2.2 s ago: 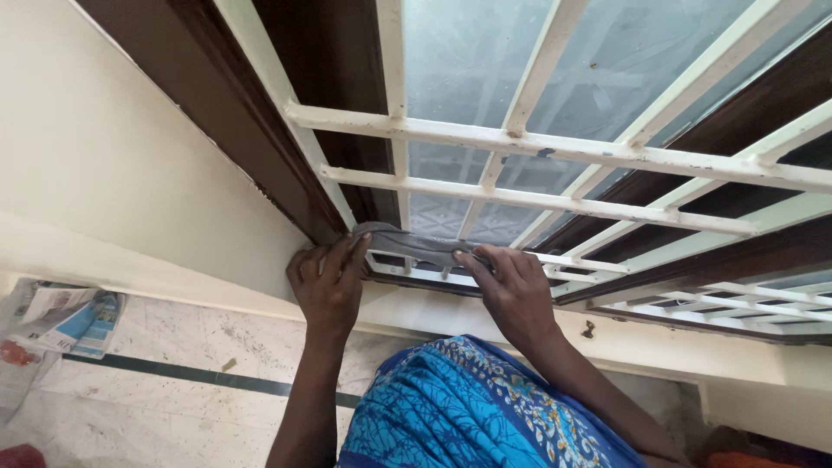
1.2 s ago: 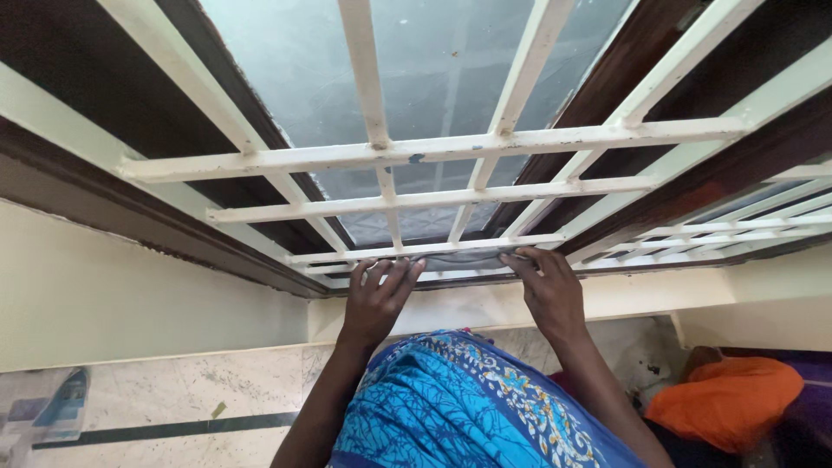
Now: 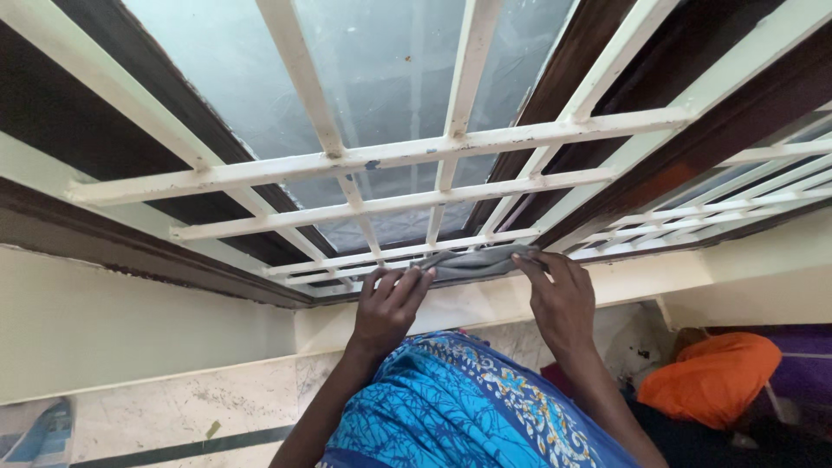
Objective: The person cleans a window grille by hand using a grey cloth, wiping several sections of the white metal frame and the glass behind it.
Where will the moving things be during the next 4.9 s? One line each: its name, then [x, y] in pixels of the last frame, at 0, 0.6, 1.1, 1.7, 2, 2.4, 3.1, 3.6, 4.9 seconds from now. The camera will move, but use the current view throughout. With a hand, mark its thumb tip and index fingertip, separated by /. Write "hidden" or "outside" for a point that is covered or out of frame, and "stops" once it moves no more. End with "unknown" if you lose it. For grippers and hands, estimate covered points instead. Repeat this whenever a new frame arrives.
grey cloth: [473, 264] [389, 257] [315, 269] [383, 264] [447, 258] [375, 264] [346, 224] [443, 201] [514, 200]
left hand: [413, 295]/[429, 269] [321, 285]/[335, 260] [255, 298]/[258, 272] [320, 289]/[327, 271] [376, 283]/[387, 259] [301, 294]/[313, 269] [237, 258]/[236, 226] [330, 250]/[337, 206] [383, 240]/[385, 213]
right hand: [539, 279]/[518, 257] [470, 273]/[439, 247] [396, 281]/[368, 253] [462, 275]/[438, 246] [517, 269]/[500, 240] [460, 275]/[434, 247] [457, 239]/[431, 218] [551, 206]/[528, 180] [629, 199]/[625, 186]

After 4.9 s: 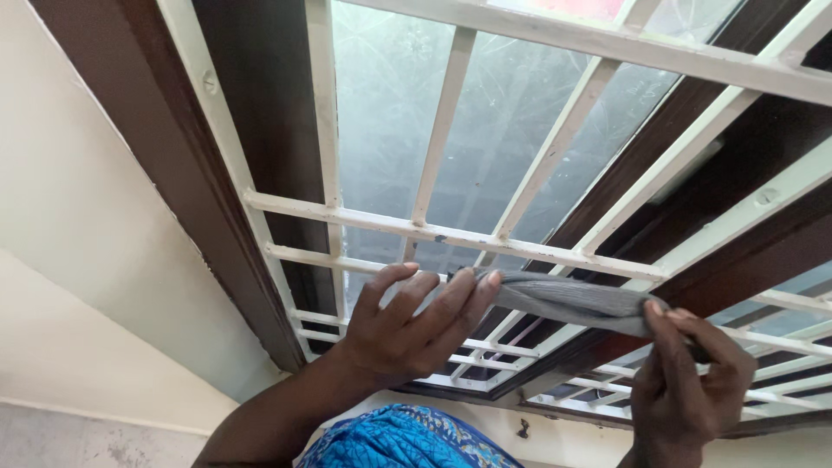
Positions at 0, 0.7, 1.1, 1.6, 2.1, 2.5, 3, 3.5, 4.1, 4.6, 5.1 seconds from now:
grey cloth: [569, 302] [346, 227] [403, 239] [558, 273] [429, 291] [344, 282] [526, 314] [468, 323] [397, 328] [388, 328] [477, 364]
left hand: [473, 299]/[492, 277] [237, 227]/[258, 202] [298, 240]/[319, 212] [458, 276]/[480, 252] [342, 292]/[360, 272] [256, 292]/[272, 263] [449, 313]/[467, 295] [395, 321]/[418, 304] [331, 340]/[349, 315] [322, 335]/[341, 312] [418, 366]/[438, 350]
right hand: [647, 331]/[646, 318] [456, 274]/[427, 236] [503, 291]/[486, 249] [642, 320]/[630, 299] [507, 331]/[497, 301] [433, 315]/[410, 289] [602, 345]/[590, 326] [534, 359]/[519, 333] [467, 356]/[445, 329] [460, 360]/[436, 331] [535, 396]/[521, 369]

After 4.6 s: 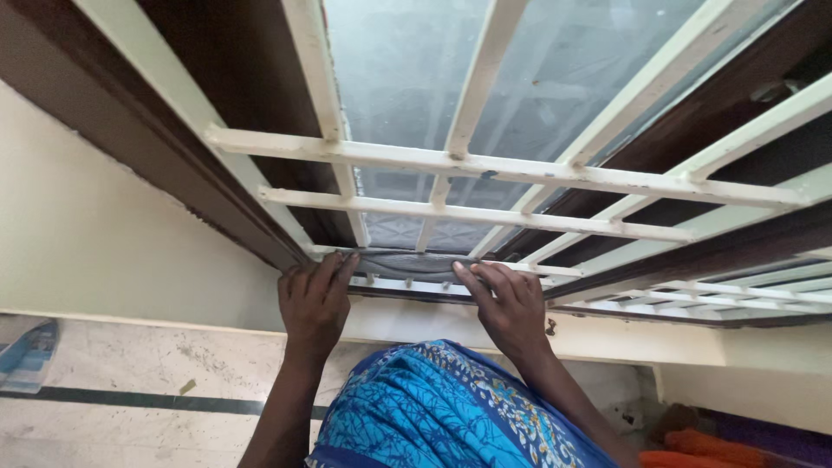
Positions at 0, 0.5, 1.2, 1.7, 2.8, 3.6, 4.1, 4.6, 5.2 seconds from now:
grey cloth: [406, 265] [507, 294] [399, 278] [484, 288] [393, 267] [536, 292] [561, 247] [456, 240] [446, 244]
left hand: [336, 278]/[352, 254] [442, 301]/[462, 284] [333, 289]/[351, 267] [422, 300]/[440, 275] [314, 275]/[337, 256] [454, 290]/[484, 278] [467, 246]/[493, 236] [365, 238]/[378, 233] [373, 255]/[369, 239]
right hand: [487, 292]/[459, 265] [570, 320]/[556, 295] [463, 305]/[447, 278] [547, 316]/[533, 286] [463, 299]/[450, 266] [601, 326]/[596, 298] [646, 268]/[633, 250] [530, 267]/[538, 244] [546, 274]/[525, 247]

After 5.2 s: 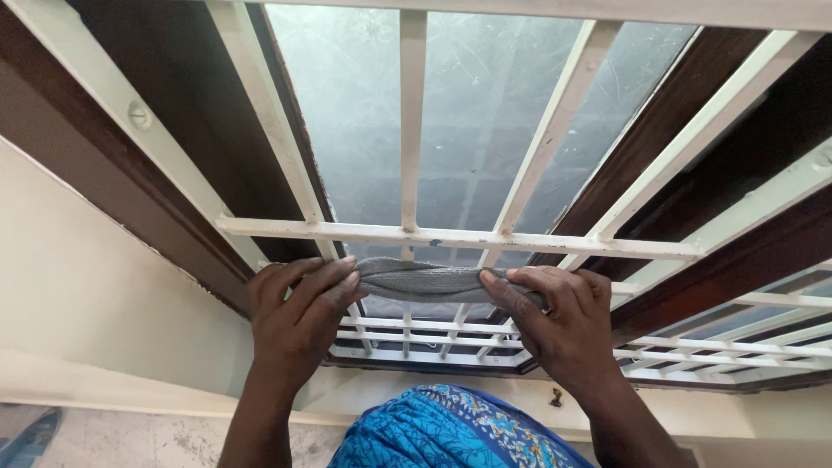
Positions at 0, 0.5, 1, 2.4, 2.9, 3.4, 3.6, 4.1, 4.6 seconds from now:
grey cloth: [420, 281] [423, 286] [458, 284] [422, 287] [582, 289] [497, 240] [411, 233] [380, 238] [566, 247]
left hand: [358, 294]/[354, 278] [350, 305]/[354, 280] [381, 295]/[392, 276] [346, 294]/[354, 274] [493, 293]/[513, 278] [401, 257]/[416, 231] [314, 249]/[326, 220] [292, 238]/[295, 220] [464, 257]/[490, 236]
right hand: [510, 306]/[486, 279] [506, 315]/[487, 288] [550, 304]/[526, 282] [512, 307]/[491, 287] [665, 304]/[667, 287] [594, 251]/[583, 233] [515, 253]/[496, 229] [486, 262]/[465, 235] [663, 264]/[656, 244]

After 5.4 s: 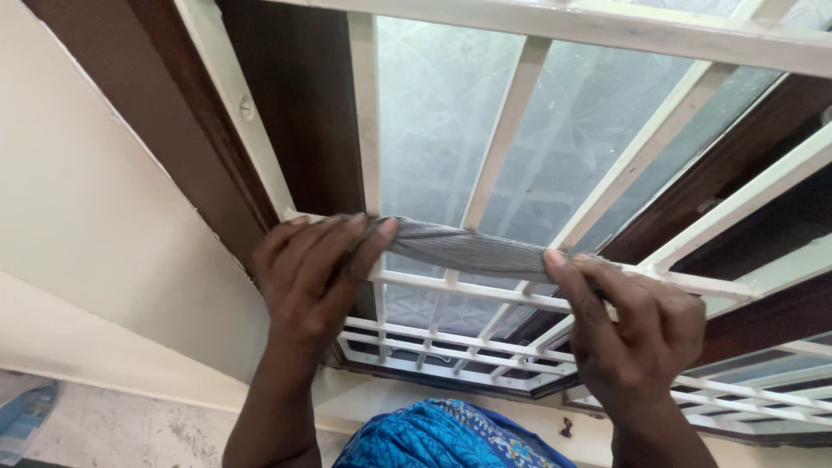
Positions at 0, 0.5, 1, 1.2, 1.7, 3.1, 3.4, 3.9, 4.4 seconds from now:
grey cloth: [468, 251] [444, 253] [601, 276] [591, 281] [536, 287] [579, 318] [555, 321] [507, 341] [413, 322]
left hand: [374, 251]/[387, 227] [357, 247]/[363, 229] [496, 270]/[525, 255] [503, 278]/[527, 260] [444, 287]/[469, 272] [493, 314]/[521, 302] [491, 319]/[515, 314] [441, 346]/[464, 328] [356, 331]/[369, 308]
right hand: [568, 288]/[556, 259] [542, 290]/[530, 261] [697, 309]/[687, 288] [659, 318]/[664, 298] [614, 310]/[604, 297] [659, 337]/[650, 325] [613, 336]/[607, 325] [569, 365]/[555, 345] [484, 348]/[460, 323]

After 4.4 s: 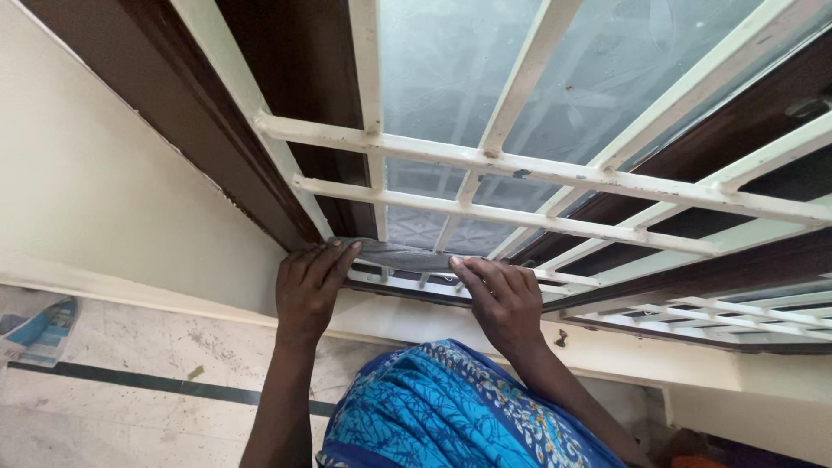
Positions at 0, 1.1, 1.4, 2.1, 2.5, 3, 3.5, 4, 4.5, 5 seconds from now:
grey cloth: [404, 257] [512, 286] [474, 281] [495, 288] [499, 289] [424, 279] [544, 307] [493, 279] [477, 281] [534, 292]
left hand: [343, 267]/[355, 242] [447, 293]/[472, 280] [408, 292]/[428, 270] [432, 293]/[450, 276] [432, 301]/[453, 280] [357, 287]/[379, 268] [476, 317]/[505, 298] [424, 290]/[445, 269] [404, 288]/[427, 272] [460, 301]/[484, 283]
right hand: [482, 283]/[457, 258] [563, 308]/[557, 290] [530, 305]/[520, 284] [557, 320]/[545, 290] [556, 316]/[549, 292] [486, 312]/[474, 283] [592, 329]/[589, 310] [562, 303]/[548, 280] [542, 309]/[533, 285] [588, 315]/[586, 294]

